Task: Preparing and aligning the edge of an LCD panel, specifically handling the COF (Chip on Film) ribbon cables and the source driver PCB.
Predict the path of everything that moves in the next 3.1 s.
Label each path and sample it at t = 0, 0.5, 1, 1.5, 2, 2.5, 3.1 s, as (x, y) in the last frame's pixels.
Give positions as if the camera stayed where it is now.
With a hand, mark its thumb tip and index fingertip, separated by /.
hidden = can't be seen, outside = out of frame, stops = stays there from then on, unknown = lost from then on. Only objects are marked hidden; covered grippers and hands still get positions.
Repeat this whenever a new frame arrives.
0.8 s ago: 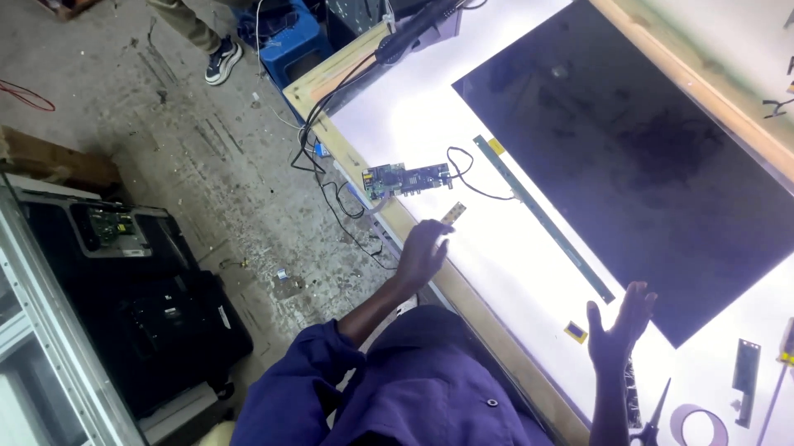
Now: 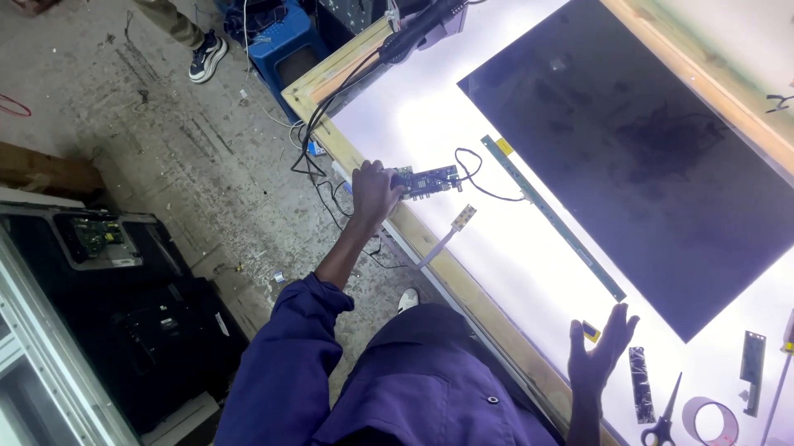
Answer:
green controller circuit board: (422, 182) (385, 125) (397, 132) (390, 142) stops
thin black connector cable: (473, 183) (467, 161) (473, 163) (477, 158) (474, 165) (469, 169) (396, 71)
left hand: (404, 189)/(394, 177) (370, 134)/(355, 133) (371, 143)/(361, 132) (524, 209)/(510, 194) (534, 206)/(520, 200) (530, 205)/(519, 198) (407, 155)/(396, 136)
right hand: (579, 325)/(622, 306) (573, 330)/(618, 314) (565, 291)/(591, 276) (582, 272)/(589, 271) (591, 269)/(598, 268) stops

